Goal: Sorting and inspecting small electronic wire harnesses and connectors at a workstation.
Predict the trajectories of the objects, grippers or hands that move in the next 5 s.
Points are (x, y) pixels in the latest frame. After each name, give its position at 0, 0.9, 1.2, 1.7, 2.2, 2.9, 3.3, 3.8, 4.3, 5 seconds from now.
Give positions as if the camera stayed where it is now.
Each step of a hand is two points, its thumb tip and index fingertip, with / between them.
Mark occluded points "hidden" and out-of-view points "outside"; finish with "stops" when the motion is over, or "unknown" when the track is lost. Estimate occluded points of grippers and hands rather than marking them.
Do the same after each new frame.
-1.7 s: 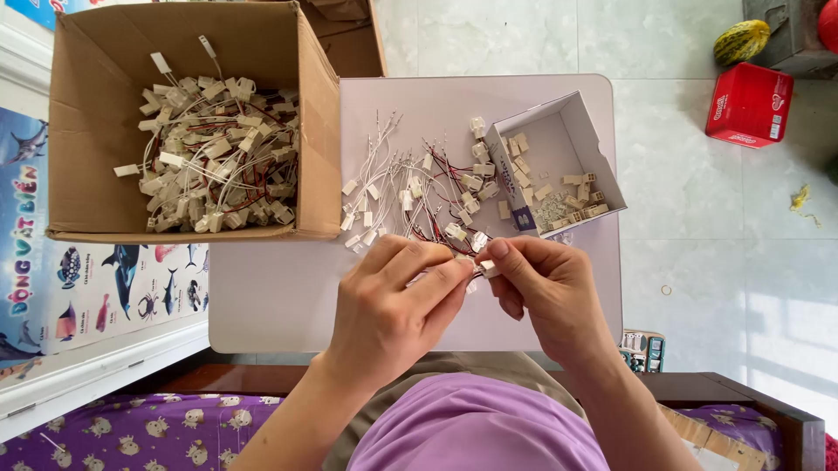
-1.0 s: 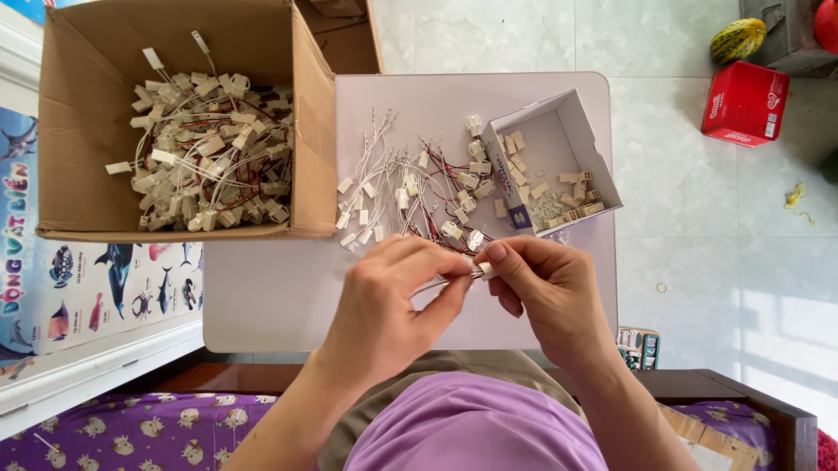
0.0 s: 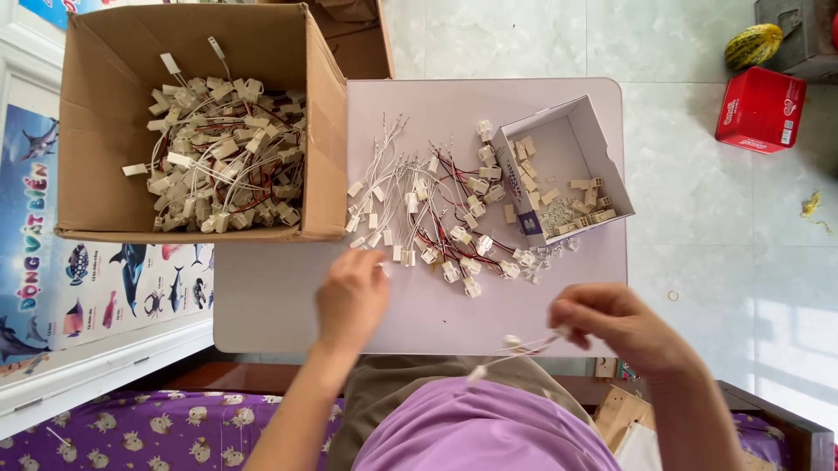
red-black and white wire harness with plugs: (537, 344) (589, 350) (558, 339) (501, 320) (457, 298) (481, 299) (481, 305) (474, 300) hidden hidden
left hand: (381, 267)/(380, 259) (471, 346)/(488, 307) (409, 296)/(414, 282) (402, 295)/(404, 287) (470, 306)/(469, 285) (486, 317)/(484, 293) (473, 313)/(474, 290) (475, 313)/(476, 294) (298, 171)/(278, 142) (469, 258)/(450, 265)
right hand: (561, 308)/(555, 325) (628, 295)/(617, 319) (596, 290)/(590, 312) (523, 291)/(514, 306) (490, 294)/(487, 294) (503, 288)/(498, 292) (502, 297)/(498, 299) (491, 294)/(482, 297) (370, 304)/(366, 287) (511, 283)/(501, 280)

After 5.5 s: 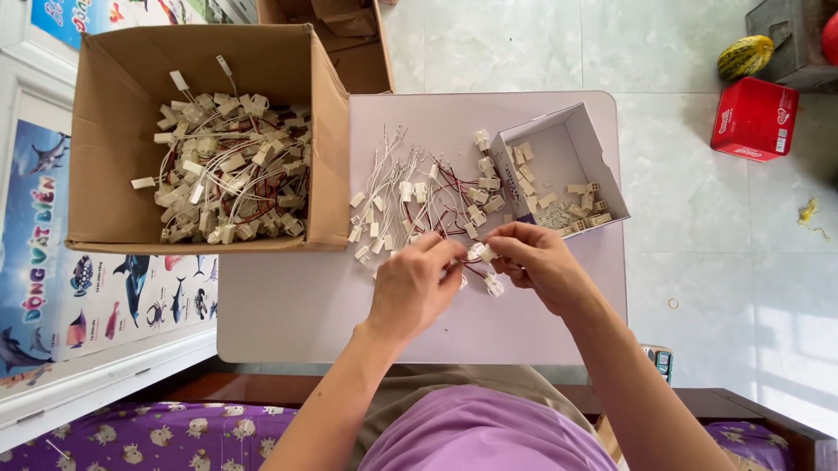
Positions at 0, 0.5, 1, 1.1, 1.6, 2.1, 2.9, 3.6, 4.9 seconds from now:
red-black wire lead with white socket: (469, 260) (466, 282) (476, 308) (477, 319) (473, 344) (489, 305) (477, 316) stops
cream connector housing: hidden hidden hidden hidden (543, 289) (537, 290) (502, 292) (506, 301) (485, 311)
left hand: (462, 268)/(460, 259) (445, 254)/(455, 250) (490, 304)/(489, 302) (493, 310)/(490, 310) (493, 311)/(505, 319) (486, 313)/(498, 326) (468, 320)/(477, 338) (483, 323)/(460, 337) (469, 318)/(463, 338)
right hand: (493, 241)/(485, 244) (488, 289)/(483, 284) (513, 276)/(494, 276) (512, 276)/(495, 276) (503, 282)/(498, 289) (493, 289)/(490, 294) (516, 296)/(496, 267) (521, 276)/(510, 286) (488, 290)/(485, 299)

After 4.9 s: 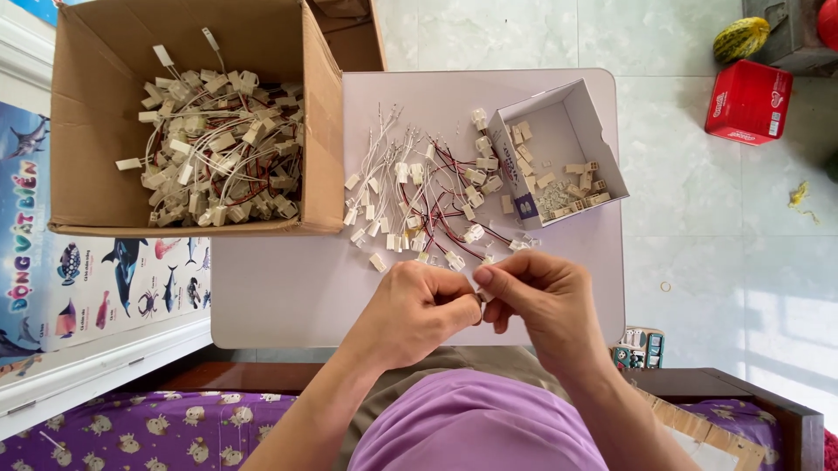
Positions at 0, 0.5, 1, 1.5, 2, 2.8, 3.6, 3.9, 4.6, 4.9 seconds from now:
red-black wire lead with white socket: (478, 298) (475, 294) (485, 282) (458, 285) (456, 285) (479, 277) (487, 292) (469, 288) (509, 296) (509, 318)
cream connector housing: (486, 293) (479, 290) (514, 274) (489, 276) (487, 276) (486, 273) (506, 271) (492, 265) (531, 266) (523, 284)
white wire lead with flat plug: hidden hidden hidden hidden hidden hidden hidden (497, 190) (444, 314) (406, 347)
left hand: (468, 303)/(462, 323) (467, 295)/(462, 314) (407, 289)/(405, 284) (413, 280)/(414, 275) (474, 287)/(477, 271) (477, 287)/(478, 262) (476, 215)/(466, 220) (476, 237)/(475, 240) (483, 252)/(499, 262) (504, 285)/(508, 305)
right hand: (487, 274)/(485, 284) (481, 269)/(477, 278) (524, 259)/(515, 259) (500, 264)/(488, 268) (503, 264)/(500, 268) (504, 264)/(500, 267) (508, 246)/(497, 252) (492, 239)/(475, 242) (525, 234)/(505, 230) (513, 253)/(501, 257)

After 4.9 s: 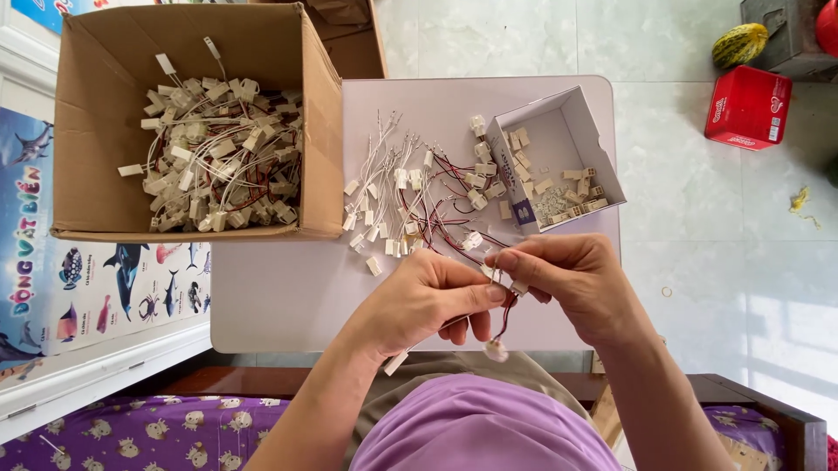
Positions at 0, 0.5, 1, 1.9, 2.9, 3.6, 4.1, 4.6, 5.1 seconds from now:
red-black wire lead with white socket: (505, 321) (494, 290) (497, 287) hidden hidden (486, 285) (486, 292) (449, 321) (448, 306)
cream connector housing: (519, 287) (511, 277) (505, 276) (491, 286) (480, 271) (506, 278) (501, 282) (467, 312) (477, 297)
white wire lead with flat plug: (403, 351) (488, 264) (492, 286) (486, 289) hidden (455, 283) (452, 298) (444, 315) (434, 338)
left hand: (500, 287)/(504, 308) (483, 278)/(487, 294) (485, 302)/(477, 315) (477, 296)/(467, 315) (472, 276)/(468, 288) (410, 311)/(402, 302) (411, 305)/(405, 295) (450, 292)/(456, 280) (457, 294)/(464, 271)
right hand: (509, 256)/(497, 260) (514, 250)/(495, 253) (512, 250)/(501, 256) (491, 268)/(481, 270) (490, 251)/(477, 255) (517, 256)/(500, 268) (505, 264)/(494, 271) (469, 291)/(455, 299) (484, 275)/(468, 286)

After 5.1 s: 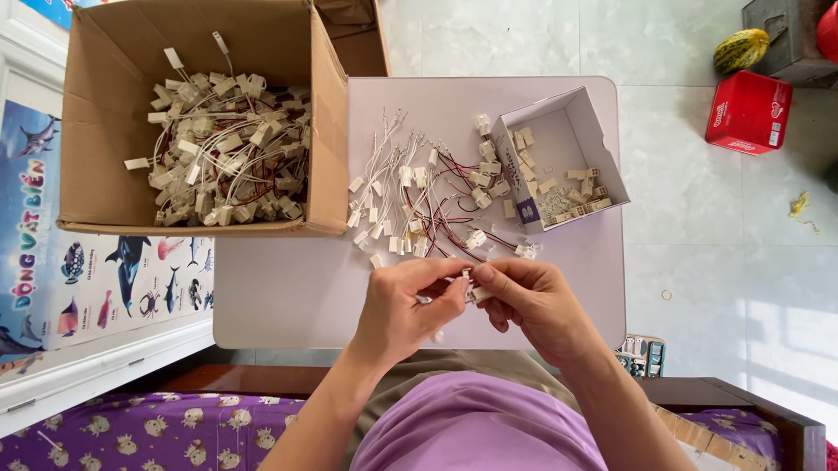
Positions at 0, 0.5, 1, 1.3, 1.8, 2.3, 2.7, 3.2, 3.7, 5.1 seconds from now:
cream connector housing: (377, 262) (377, 262) (377, 262) (374, 268) hidden hidden hidden hidden hidden (501, 272)
red-black wire lead with white socket: hidden hidden hidden hidden hidden (459, 274) (465, 272) (463, 305) (470, 327) (478, 289)
left hand: (461, 289)/(469, 267) (470, 295)/(473, 268) (318, 173)/(298, 140) (389, 272)/(382, 253) (432, 273)/(414, 269) (426, 246)/(437, 256) (453, 260)/(462, 257) (479, 275)/(477, 286) (483, 287)/(482, 299) (468, 295)/(462, 307)
right hand: (488, 271)/(471, 282) (488, 262)/(494, 274) (519, 248)/(506, 249) (503, 256)/(490, 257) (486, 279)/(473, 281) (481, 274)/(462, 294) (482, 269)/(457, 295) (492, 258)/(479, 248) (495, 263)/(480, 261) (518, 258)/(499, 256)

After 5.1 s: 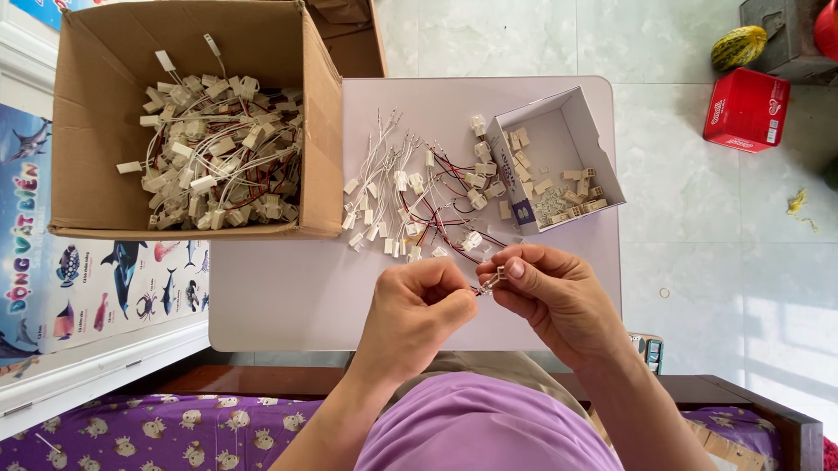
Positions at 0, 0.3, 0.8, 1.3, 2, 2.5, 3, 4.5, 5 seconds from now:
cream connector housing: (501, 273) (495, 279) (482, 281) (479, 279) (500, 291) (465, 305) (479, 301) (470, 287) (423, 287)
red-black wire lead with white socket: (478, 290) (472, 286) (475, 283) (474, 281) (474, 311) (450, 312) (473, 340) hidden (417, 321)
left hand: (468, 297)/(462, 309) (465, 295)/(452, 307) (468, 291)/(468, 301) (468, 289)/(467, 290) (408, 283)/(404, 274) (445, 288)/(451, 274) (449, 283)/(456, 268) (448, 286)/(449, 274) (389, 254)/(383, 249)
right hand: (519, 259)/(499, 257) (510, 261)/(489, 252) (495, 270)/(478, 270) (491, 268)/(478, 266) (497, 267)/(488, 281) (463, 282)/(450, 284) (470, 273)/(461, 276) (482, 267)/(475, 280) (426, 262)/(412, 274)

